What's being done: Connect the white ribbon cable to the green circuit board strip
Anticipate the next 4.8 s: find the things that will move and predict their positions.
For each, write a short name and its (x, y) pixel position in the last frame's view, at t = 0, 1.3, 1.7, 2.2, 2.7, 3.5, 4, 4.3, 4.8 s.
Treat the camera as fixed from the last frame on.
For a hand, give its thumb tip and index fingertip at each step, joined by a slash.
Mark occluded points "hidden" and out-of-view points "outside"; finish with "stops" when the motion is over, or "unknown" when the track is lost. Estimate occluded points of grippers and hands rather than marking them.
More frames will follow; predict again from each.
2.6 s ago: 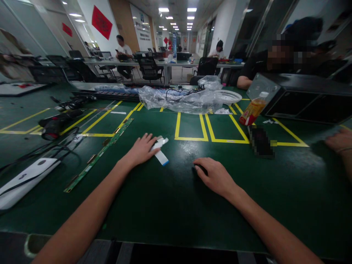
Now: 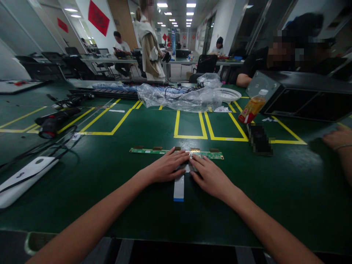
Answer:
white ribbon cable: (180, 183) (180, 178) (179, 179) (179, 179) (175, 183) (180, 181) (139, 141) (143, 141) (182, 179)
green circuit board strip: (177, 153) (98, 152) (97, 152) (153, 149) (172, 155) (171, 153) (105, 149) stops
left hand: (184, 172)/(192, 157) (184, 167)/(187, 152) (125, 133)/(115, 133) (173, 155)/(172, 144) (182, 171)/(189, 157) (184, 169)/(192, 158) (138, 137)/(133, 131) (142, 137)/(134, 130) (181, 161)/(182, 147)
right hand: (192, 173)/(187, 159) (193, 173)/(187, 160) (194, 172)/(186, 161) (191, 175)/(185, 164) (188, 177)/(186, 163) (201, 159)/(195, 155) (199, 162)/(192, 159) (198, 162)/(192, 159) (193, 172)/(187, 161)

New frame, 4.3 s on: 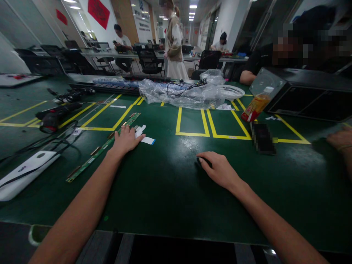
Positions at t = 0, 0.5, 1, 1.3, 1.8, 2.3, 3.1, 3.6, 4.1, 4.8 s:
white ribbon cable: (144, 138) (184, 176) (184, 178) (184, 178) (176, 178) (181, 179) (159, 142) (146, 138) (185, 174) (184, 174)
green circuit board strip: (107, 144) (107, 144) (110, 144) (135, 140) (180, 150) (180, 150) (130, 142) (103, 148) (103, 148) (140, 138)
left hand: (143, 134)/(135, 127) (183, 158)/(184, 144) (135, 132)/(124, 129) (160, 140)/(152, 132) (189, 170)/(194, 155) (188, 172)/(193, 154) (156, 137)/(154, 130) (145, 134)/(137, 128) (174, 147)/(174, 140) (159, 140)/(158, 134)
right hand: (201, 160)/(194, 157) (195, 169)/(189, 159) (196, 170)/(191, 159) (194, 171)/(189, 159) (190, 175)/(188, 159) (190, 174)/(191, 157) (199, 162)/(195, 156) (199, 163)/(194, 156) (194, 171)/(190, 157) (194, 172)/(193, 157)

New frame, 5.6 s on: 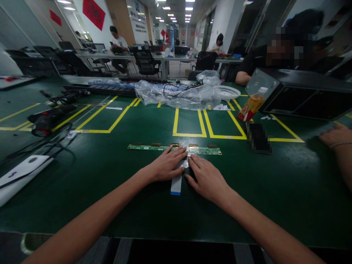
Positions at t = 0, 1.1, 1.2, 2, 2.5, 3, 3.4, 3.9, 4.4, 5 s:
white ribbon cable: (178, 178) (179, 178) (179, 178) (137, 138) (139, 139) (181, 176) (181, 176) (181, 176) (173, 181) (177, 180)
green circuit board strip: (175, 150) (175, 150) (175, 150) (102, 147) (97, 150) (97, 150) (95, 149) (106, 144) (175, 151) (176, 151)
left hand: (185, 169)/(189, 153) (185, 171)/(190, 153) (185, 171)/(190, 153) (132, 133)/(128, 129) (138, 134)/(130, 129) (174, 152)/(174, 141) (123, 134)/(112, 133) (133, 133)/(127, 131) (185, 166)/(190, 155) (185, 171)/(190, 155)
right hand: (187, 175)/(188, 158) (188, 173)/(187, 157) (189, 173)/(186, 157) (196, 163)/(191, 155) (196, 163)/(191, 157) (193, 170)/(187, 158) (193, 171)/(187, 157) (193, 172)/(187, 157) (187, 177)/(184, 162) (188, 174)/(187, 160)

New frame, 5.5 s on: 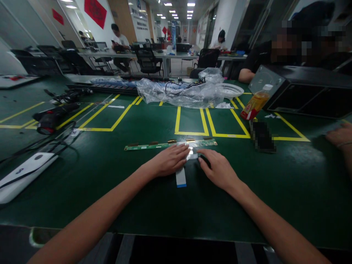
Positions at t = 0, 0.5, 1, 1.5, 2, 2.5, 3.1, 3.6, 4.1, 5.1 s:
white ribbon cable: (181, 172) (131, 136) (161, 150) (184, 176) (184, 176) (184, 176) (184, 176) (178, 178) (178, 179) (144, 138)
green circuit board strip: (171, 145) (93, 150) (94, 151) (94, 151) (120, 142) (154, 139) (155, 139) (174, 148) (174, 149) (111, 144)
left hand: (185, 161)/(190, 150) (126, 131)/(118, 130) (162, 145)/(160, 134) (146, 134)/(139, 126) (145, 135)/(141, 129) (174, 152)/(173, 138) (173, 151)/(171, 137) (189, 169)/(190, 150) (188, 170)/(190, 151) (141, 132)/(138, 127)
right hand: (200, 159)/(195, 153) (200, 160)/(196, 154) (199, 160)/(195, 154) (198, 166)/(191, 156) (198, 168)/(191, 156) (195, 169)/(189, 158) (195, 169)/(189, 158) (190, 171)/(186, 157) (189, 170)/(188, 156) (200, 158)/(193, 151)

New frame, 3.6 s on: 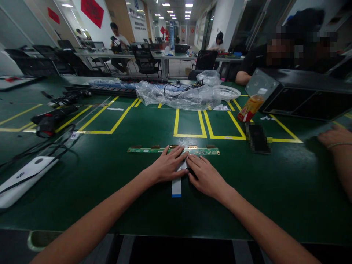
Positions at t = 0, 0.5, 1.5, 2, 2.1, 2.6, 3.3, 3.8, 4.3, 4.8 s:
white ribbon cable: (178, 180) (178, 181) (144, 141) (145, 141) (154, 148) (184, 176) (181, 182) (180, 181) (180, 180) (167, 152)
green circuit board strip: (174, 151) (173, 152) (112, 148) (104, 150) (104, 150) (104, 150) (174, 153) (175, 154) (176, 152) (142, 144)
left hand: (188, 171)/(189, 152) (187, 172)/(189, 153) (141, 135)/(138, 130) (143, 135)/(135, 131) (155, 142)/(151, 134) (158, 141)/(154, 132) (185, 168)/(187, 152) (185, 172)/(190, 155) (183, 170)/(190, 155) (165, 145)/(164, 136)
right hand: (189, 173)/(185, 159) (188, 172)/(187, 159) (198, 160)/(191, 154) (197, 162)/(190, 156) (197, 162)/(190, 156) (192, 169)/(188, 156) (190, 174)/(186, 160) (188, 174)/(187, 159) (190, 173)/(187, 158) (197, 162)/(191, 156)

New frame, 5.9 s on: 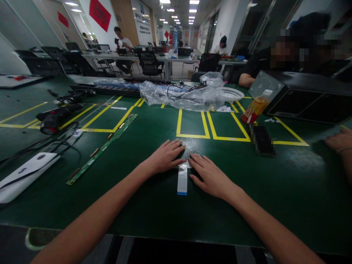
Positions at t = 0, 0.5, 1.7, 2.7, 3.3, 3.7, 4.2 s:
white ribbon cable: (183, 177) (182, 175) (179, 182) (179, 181) (180, 180) (165, 147) (145, 139)
green circuit board strip: (106, 146) (109, 146) (177, 152) (177, 152) (176, 151) (138, 143) (108, 148)
left hand: (183, 160)/(183, 146) (135, 133)/(127, 133) (188, 166)/(191, 151) (186, 170)/(193, 153) (186, 168)/(193, 155) (164, 143)/(165, 136) (145, 135)/(143, 130)
right hand: (192, 175)/(187, 159) (195, 175)/(190, 161) (190, 179)/(185, 164) (185, 177)/(185, 161) (203, 156)/(198, 151) (200, 161)/(194, 157) (199, 163)/(194, 158)

